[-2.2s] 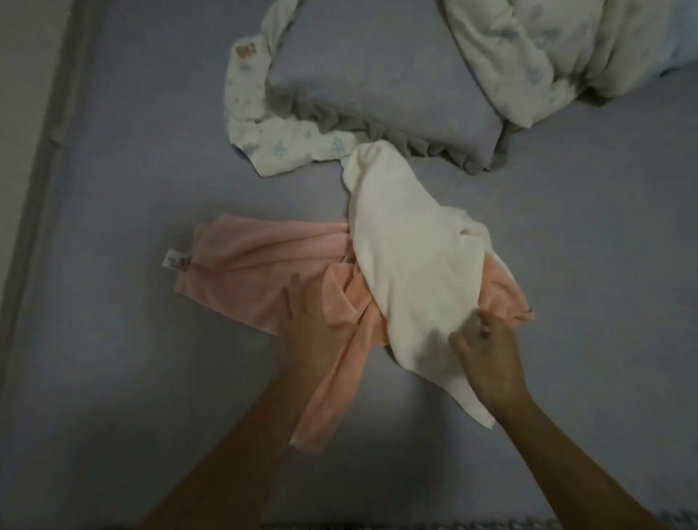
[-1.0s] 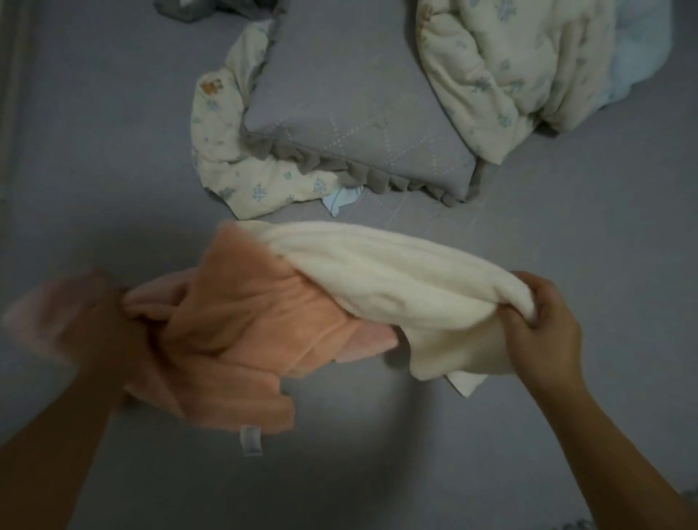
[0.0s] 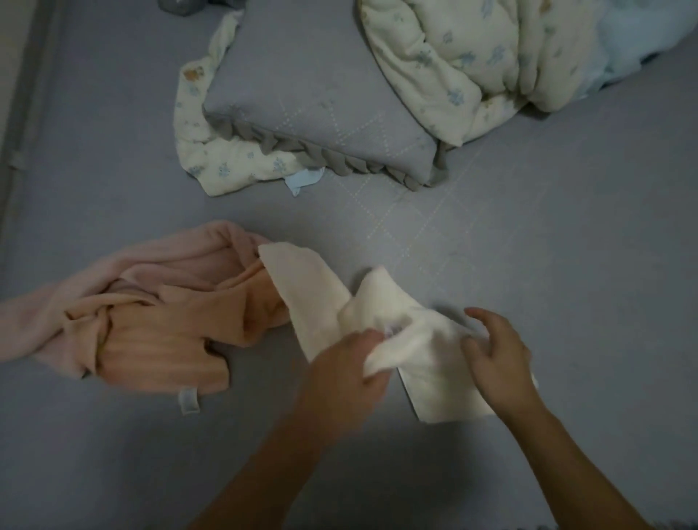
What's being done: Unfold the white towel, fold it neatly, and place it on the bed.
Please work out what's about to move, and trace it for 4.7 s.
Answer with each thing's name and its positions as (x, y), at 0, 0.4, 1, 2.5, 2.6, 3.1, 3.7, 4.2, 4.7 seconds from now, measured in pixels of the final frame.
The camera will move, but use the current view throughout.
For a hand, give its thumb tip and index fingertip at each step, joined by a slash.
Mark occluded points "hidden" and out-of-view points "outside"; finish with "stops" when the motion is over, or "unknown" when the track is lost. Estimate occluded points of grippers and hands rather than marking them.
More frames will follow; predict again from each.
white towel: (393, 333) (401, 382) (423, 333) (418, 285) (411, 292) (398, 302) (406, 324) (410, 342) (412, 374)
left hand: (385, 364)/(383, 338) (353, 357)/(349, 351) (382, 453)/(394, 462) (328, 195)/(331, 206) (325, 207)/(328, 217) (376, 383)/(367, 389) (307, 408)/(325, 418) (398, 503)/(360, 458) (316, 518)/(312, 516)
right hand: (462, 340)/(462, 315) (499, 369)/(496, 397) (513, 306)/(524, 299) (527, 239)/(527, 240) (512, 236)/(510, 237) (447, 375)/(448, 388) (439, 437)/(443, 447) (408, 523)/(407, 508) outside

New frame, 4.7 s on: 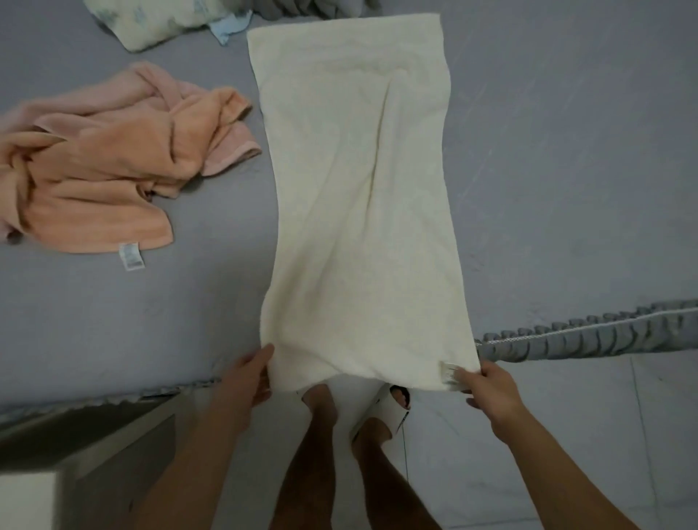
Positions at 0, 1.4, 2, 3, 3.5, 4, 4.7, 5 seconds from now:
white towel: (360, 213) (365, 188) (354, 140) (356, 132) (364, 132) (373, 236) (374, 229) (371, 221)
left hand: (274, 350)/(272, 356) (270, 268)/(273, 262) (251, 54)/(251, 69) (292, 219)/(282, 228) (250, 218)/(262, 227) (276, 295)/(270, 295) (259, 165)/(261, 183) (265, 147)/(259, 160)
right hand: (455, 372)/(458, 368) (467, 215)/(473, 224) (444, 26)/(443, 35) (454, 204)/(467, 202) (501, 197)/(499, 203) (477, 261)/(483, 264) (466, 147)/(468, 161) (457, 132)/(458, 141)

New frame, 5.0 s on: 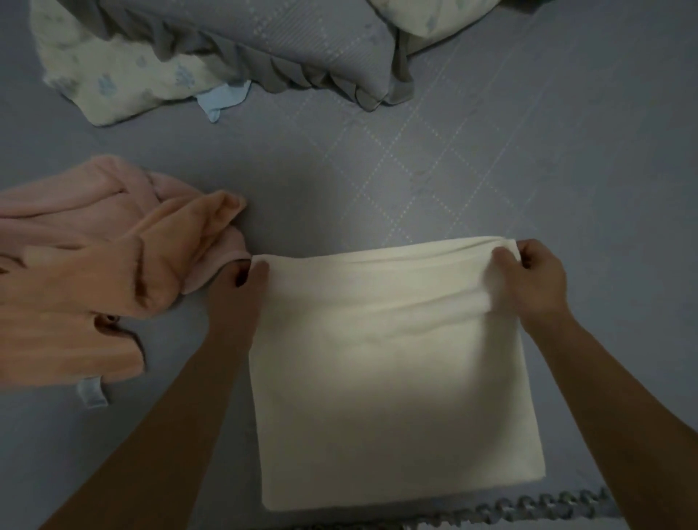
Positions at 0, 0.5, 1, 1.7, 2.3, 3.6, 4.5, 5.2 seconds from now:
white towel: (390, 372) (390, 364) (388, 362) (396, 391) (390, 336) (388, 340) (376, 445) (377, 376)
left hand: (261, 262)/(253, 287) (272, 338)/(267, 351) (287, 526)/outside (229, 516)/(251, 504) (275, 318)/(263, 317) (328, 344)/(312, 313) outside (348, 372)/(329, 332)
right hand: (502, 251)/(501, 259) (510, 337)/(511, 350) (534, 490)/(535, 508) (602, 476)/(610, 480) (513, 310)/(516, 310) (477, 371)/(481, 378) outside (417, 362)/(429, 352)

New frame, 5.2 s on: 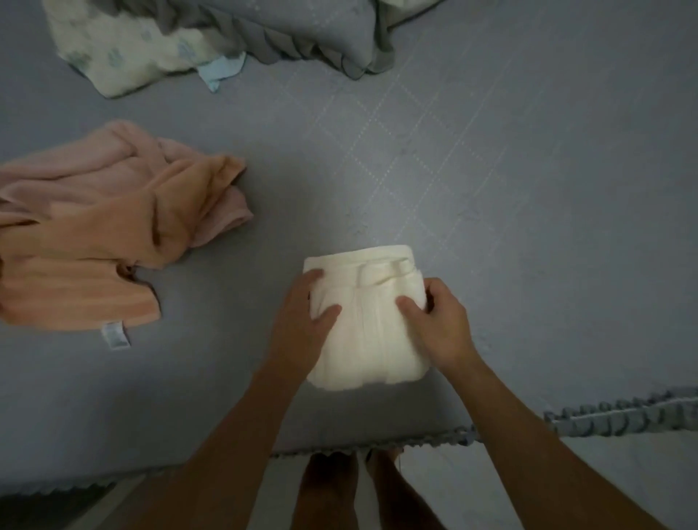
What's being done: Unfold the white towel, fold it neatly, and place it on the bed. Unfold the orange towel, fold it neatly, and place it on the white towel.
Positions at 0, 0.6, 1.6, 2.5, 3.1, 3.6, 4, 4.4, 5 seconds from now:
white towel: (366, 319) (363, 304) (361, 332) outside outside stops
orange towel: (104, 243) (104, 243) (104, 243) (104, 243) (104, 243) (178, 301) (253, 329) (256, 346) (241, 346)
left hand: (339, 309)/(322, 276) (318, 265)/(298, 247) (315, 313)/(310, 324) outside (6, 258)/outside (140, 319)/(162, 301) (177, 247)/(164, 247) (236, 310)/(216, 293) (208, 275)/(213, 277)
right hand: (398, 298)/(409, 289) (396, 272)/(418, 241) (402, 319)/(396, 325) outside (134, 194)/(139, 205) (158, 259)/(187, 242) (303, 305)/(312, 305) (245, 259)/(241, 202) (303, 275)/(302, 271)

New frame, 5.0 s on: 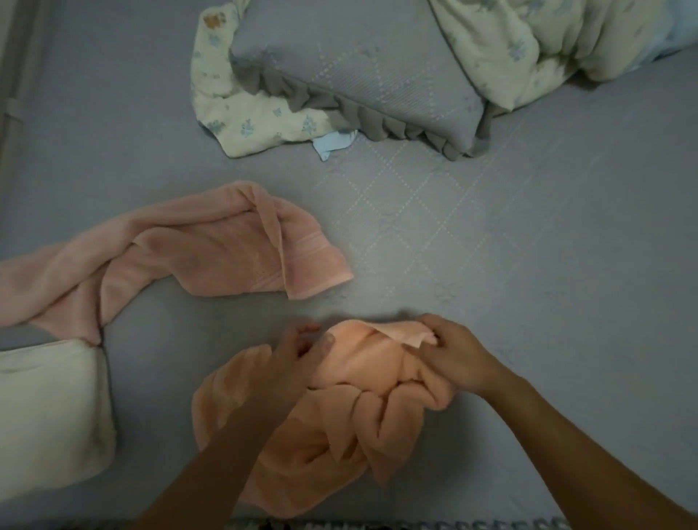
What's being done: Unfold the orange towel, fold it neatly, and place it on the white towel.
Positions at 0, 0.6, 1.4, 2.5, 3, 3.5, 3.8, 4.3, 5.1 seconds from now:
orange towel: (333, 404) (371, 351) (380, 274) (380, 377) (386, 373) (393, 369) (398, 320) (398, 307) (406, 276)
left hand: (324, 336)/(326, 337) (357, 239)/(361, 226) (334, 142)/(328, 146) (304, 491)/(335, 475) unknown
right hand: (404, 343)/(403, 338) (497, 284)/(502, 295) (504, 196)/(507, 191) (419, 480)/(382, 477) unknown

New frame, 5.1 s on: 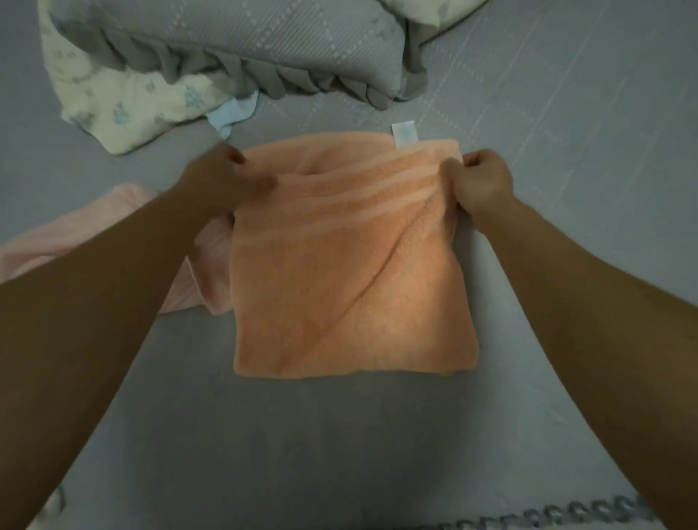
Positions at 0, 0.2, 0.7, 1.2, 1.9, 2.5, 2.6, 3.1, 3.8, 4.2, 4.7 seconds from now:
orange towel: (349, 262) (352, 264) (353, 263) (351, 232) (337, 377) (354, 456) (355, 447) (356, 425) (361, 418) (364, 412) (361, 409)
left hand: (272, 176)/(245, 167) (260, 202)/(245, 202) (235, 203)/(246, 197) (262, 200)/(217, 193) (183, 483)/(184, 503) outside outside (239, 384)/(239, 368) (261, 307)/(248, 297) (250, 298)/(239, 278) (271, 456)/(246, 468)
right hand: (448, 160)/(453, 164) (449, 199)/(454, 204) (452, 205)/(446, 211) (447, 216)/(466, 204) (493, 477)/(484, 490) outside outside (434, 356)/(454, 342) (417, 356)/(421, 345) (485, 329)/(485, 322) (457, 484)/(463, 480)

